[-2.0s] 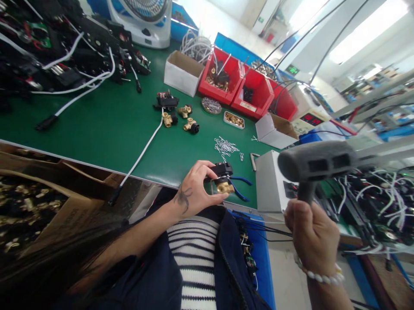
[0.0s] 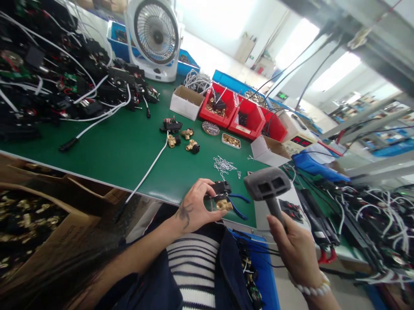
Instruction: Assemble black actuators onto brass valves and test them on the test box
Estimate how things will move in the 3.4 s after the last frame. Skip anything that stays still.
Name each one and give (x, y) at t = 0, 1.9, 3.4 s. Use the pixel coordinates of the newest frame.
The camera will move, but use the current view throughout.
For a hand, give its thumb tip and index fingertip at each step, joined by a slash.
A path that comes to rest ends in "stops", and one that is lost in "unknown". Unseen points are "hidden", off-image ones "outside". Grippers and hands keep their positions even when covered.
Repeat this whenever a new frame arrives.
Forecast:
gray rubber mallet: (271, 197) (226, 149) (226, 149)
black actuator with brass valve: (221, 195) (225, 198) (235, 206)
left hand: (224, 210)/(215, 197) (225, 202)/(222, 198) (240, 192)/(235, 186)
right hand: (259, 218)/(263, 230) (228, 196)/(226, 183) (263, 200)/(256, 180)

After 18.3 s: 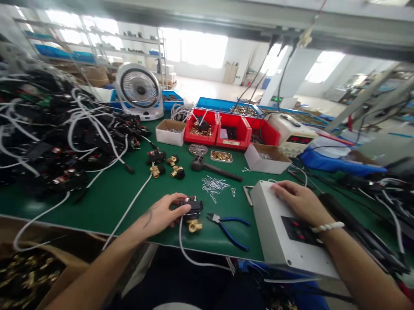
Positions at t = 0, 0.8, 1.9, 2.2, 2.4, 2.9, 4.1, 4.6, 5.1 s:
black actuator with brass valve: (191, 212) (209, 209) (219, 224) (221, 226) (221, 225) (216, 215) (192, 234) (188, 238) (190, 237)
left hand: (190, 204)/(187, 199) (208, 201)/(204, 190) (203, 201)/(217, 199) (205, 202)/(219, 202) (205, 203)/(220, 203) (197, 203)/(217, 203) (188, 214)/(213, 213) (188, 218)/(207, 223) (195, 217)/(210, 222)

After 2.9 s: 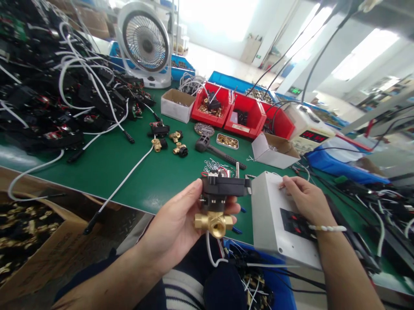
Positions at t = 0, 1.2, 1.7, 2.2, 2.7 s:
black actuator with brass valve: (221, 197) (195, 212) (192, 216) stops
left hand: (203, 182)/(226, 186) (199, 192)/(225, 195) (201, 196)/(220, 205) (205, 196)/(224, 204) (197, 194)/(221, 204)

